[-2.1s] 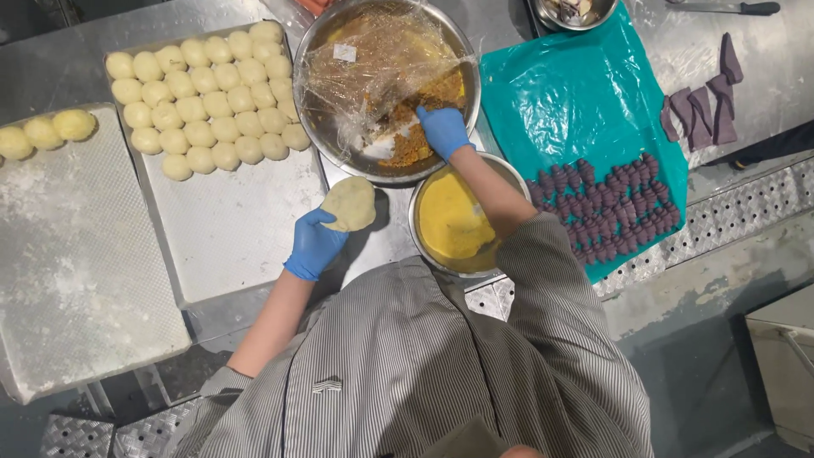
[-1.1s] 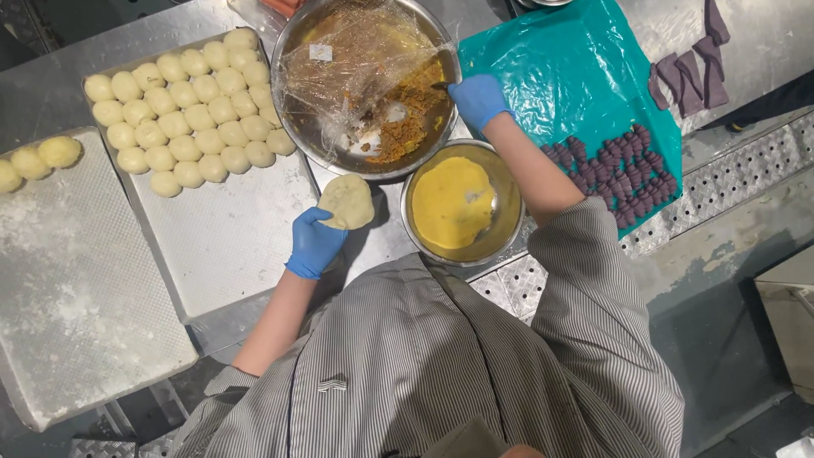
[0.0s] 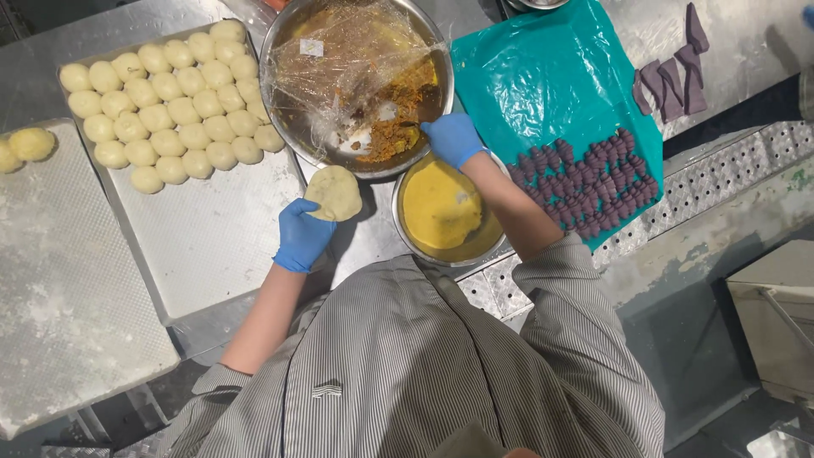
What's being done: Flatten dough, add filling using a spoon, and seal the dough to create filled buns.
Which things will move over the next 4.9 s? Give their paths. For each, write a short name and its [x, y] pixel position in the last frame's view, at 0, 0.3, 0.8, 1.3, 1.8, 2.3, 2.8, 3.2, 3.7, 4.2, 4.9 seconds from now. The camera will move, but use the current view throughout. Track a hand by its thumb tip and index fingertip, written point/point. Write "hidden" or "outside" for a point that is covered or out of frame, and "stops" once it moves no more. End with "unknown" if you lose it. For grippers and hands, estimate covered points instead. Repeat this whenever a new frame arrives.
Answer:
pale dough piece: [333, 193] [351, 191] [349, 188] [350, 190] [348, 188] [346, 194] [345, 196] [345, 197] [348, 192] [347, 190] [370, 115]
metal spoon: [424, 117] [417, 120] [397, 136] [375, 147] [387, 137] [406, 147] [380, 132] [383, 143] [391, 155] [390, 156] [380, 113]
left hand: [310, 204]/[331, 179] [338, 202]/[349, 178] [328, 194]/[348, 173] [329, 197]/[349, 175] [331, 200]/[347, 176] [325, 200]/[346, 177] [324, 202]/[345, 179] [324, 203]/[347, 182] [341, 208]/[347, 188] [323, 197]/[347, 174] [346, 118]/[367, 94]
right hand: [430, 131]/[427, 129] [424, 137]/[426, 136] [413, 139]/[408, 134] [397, 143]/[380, 141] [407, 139]/[396, 132] [419, 139]/[423, 136] [391, 139]/[389, 134] [401, 145]/[393, 139] [407, 159]/[404, 157] [411, 157]/[403, 152] [410, 149]/[401, 127]

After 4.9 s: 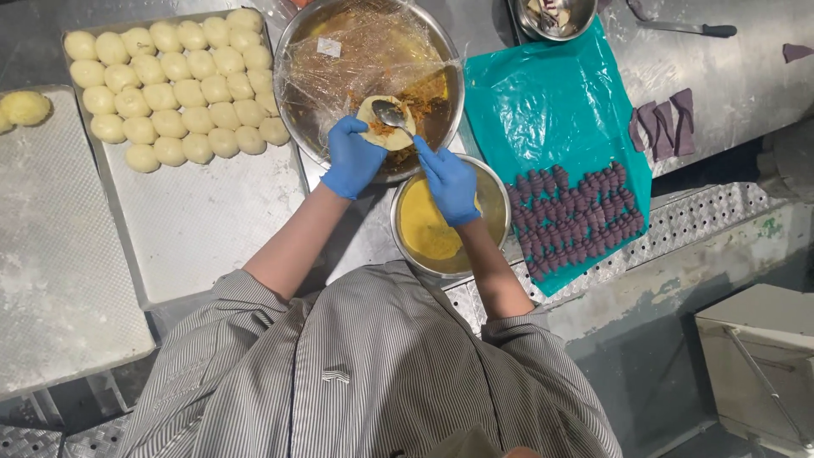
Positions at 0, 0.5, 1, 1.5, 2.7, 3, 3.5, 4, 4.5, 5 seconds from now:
pale dough piece: [385, 122] [364, 130] [331, 159] [325, 156] [323, 148] [308, 150] [353, 137] [321, 138] [312, 145] [356, 124]
metal spoon: [398, 122] [417, 123] [408, 157] [404, 153] [386, 168] [391, 169] [400, 128] [379, 151] [389, 155] [377, 128]
left hand: [362, 123]/[384, 101] [339, 138]/[359, 112] [308, 166]/[324, 132] [302, 162]/[317, 129] [298, 150]/[311, 122] [285, 152]/[298, 123] [332, 134]/[345, 112] [296, 138]/[311, 112] [287, 144]/[301, 118] [329, 117]/[348, 101]
right hand: [423, 161]/[417, 139] [428, 150]/[428, 129] [422, 160]/[420, 159] [425, 163]/[419, 160] [404, 172]/[399, 169] [413, 173]/[408, 167] [424, 152]/[418, 143] [387, 162]/[386, 157] [411, 169]/[405, 163] [399, 167]/[398, 146]

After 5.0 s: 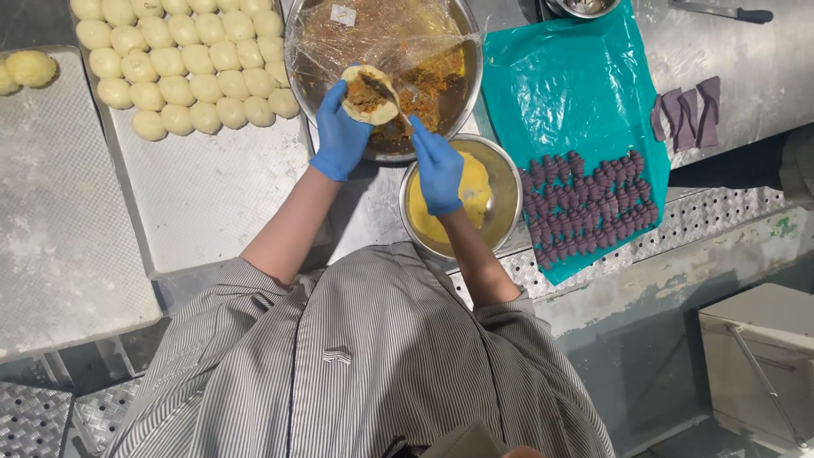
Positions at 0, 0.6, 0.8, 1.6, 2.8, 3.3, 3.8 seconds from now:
pale dough piece: [369, 94] [334, 105] [358, 118] [400, 126] [430, 159] [458, 179] [482, 214]
metal spoon: [390, 99] [434, 122] [445, 84] stops
left hand: [341, 85]/[361, 69] [319, 104]/[324, 71] [348, 121]/[350, 77] [400, 138]/[400, 88] [431, 158]/[439, 105] [452, 172]/[465, 152] [474, 205]/[486, 188]
right hand: [412, 141]/[411, 118] [435, 130]/[437, 131] [407, 123]/[408, 114] [425, 142]/[431, 125] [445, 168]/[443, 152] [480, 192]/[482, 180] [493, 228]/[496, 219]

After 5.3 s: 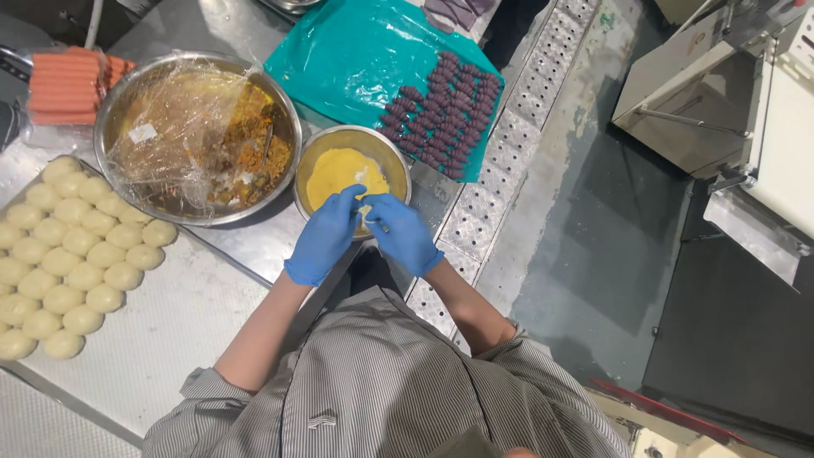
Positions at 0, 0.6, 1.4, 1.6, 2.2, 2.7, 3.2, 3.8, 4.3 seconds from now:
pale dough piece: [364, 211] [350, 217] [344, 192] [336, 193] [328, 169] [322, 167] [349, 201] [313, 166] [313, 166]
left hand: [358, 219]/[359, 190] [340, 185]/[364, 184] [327, 169]/[351, 168] [322, 171]/[344, 167] [311, 161]/[327, 147] [304, 160]/[311, 135] [348, 203]/[327, 168] [173, 242]/[190, 249] [140, 204]/[149, 186]
right hand: [370, 222]/[371, 218] [355, 218]/[349, 199] [356, 196]/[340, 176] [344, 204]/[330, 174] [337, 204]/[326, 173] [352, 210]/[338, 184] [387, 190]/[372, 160] [351, 218]/[343, 201] [373, 242]/[361, 243]

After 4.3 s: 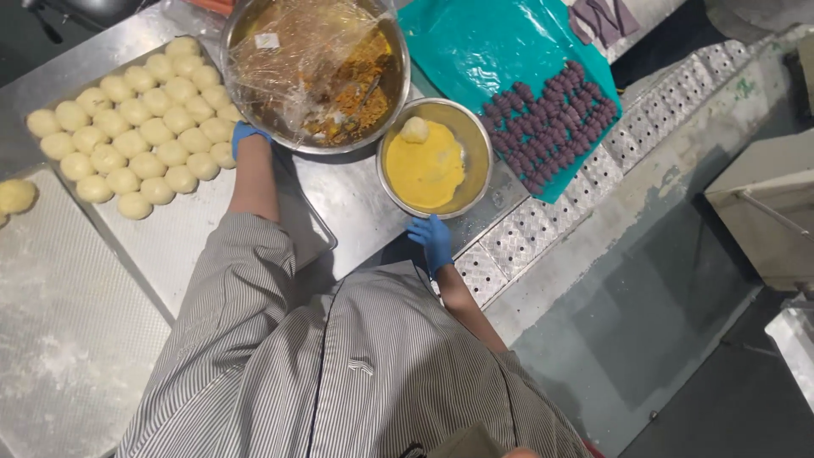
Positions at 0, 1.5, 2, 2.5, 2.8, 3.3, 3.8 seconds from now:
left hand: [238, 101]/[250, 87] [374, 220]/[374, 195] [373, 221]/[377, 181] [366, 231]/[372, 192] [366, 234]/[369, 199] [365, 220]/[360, 219] [374, 205]/[375, 171]
right hand: [433, 216]/[420, 213] [380, 219]/[376, 194] [385, 212]/[379, 183] [382, 222]/[376, 193] [382, 234]/[372, 200] [383, 226]/[376, 211] [378, 208]/[378, 178]

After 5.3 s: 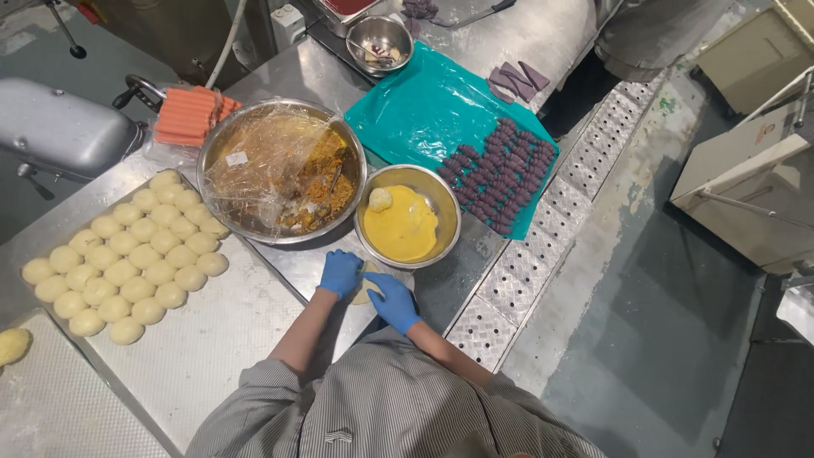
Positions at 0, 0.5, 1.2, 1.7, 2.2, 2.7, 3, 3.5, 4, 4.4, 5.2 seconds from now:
metal spoon: [336, 178] [336, 178] [336, 178] [319, 191] [313, 205] [312, 201] [317, 212] [309, 205] [319, 202] [319, 211] [317, 224]
pale dough piece: [364, 284] [369, 259] [365, 268] [306, 306] [292, 315] [302, 311] [296, 314] [293, 309] [291, 311] [294, 314] [291, 285]
left hand: [359, 272]/[354, 268] [317, 260]/[308, 258] [356, 287]/[367, 259] [303, 327]/[305, 297] [290, 338]/[291, 306] [301, 325]/[299, 297] [291, 326]/[291, 299] [280, 322]/[289, 297] [279, 324]/[288, 296] [281, 325]/[289, 300] [272, 293]/[288, 268]
right hand: [368, 293]/[366, 278] [362, 267]/[369, 255] [378, 234]/[376, 241] [333, 188]/[336, 188] [333, 190]/[334, 188] [343, 200]/[336, 200] [351, 213]/[346, 215] [348, 203]/[345, 202] [349, 205]/[348, 205] [348, 210]/[344, 209] [355, 223]/[352, 221]

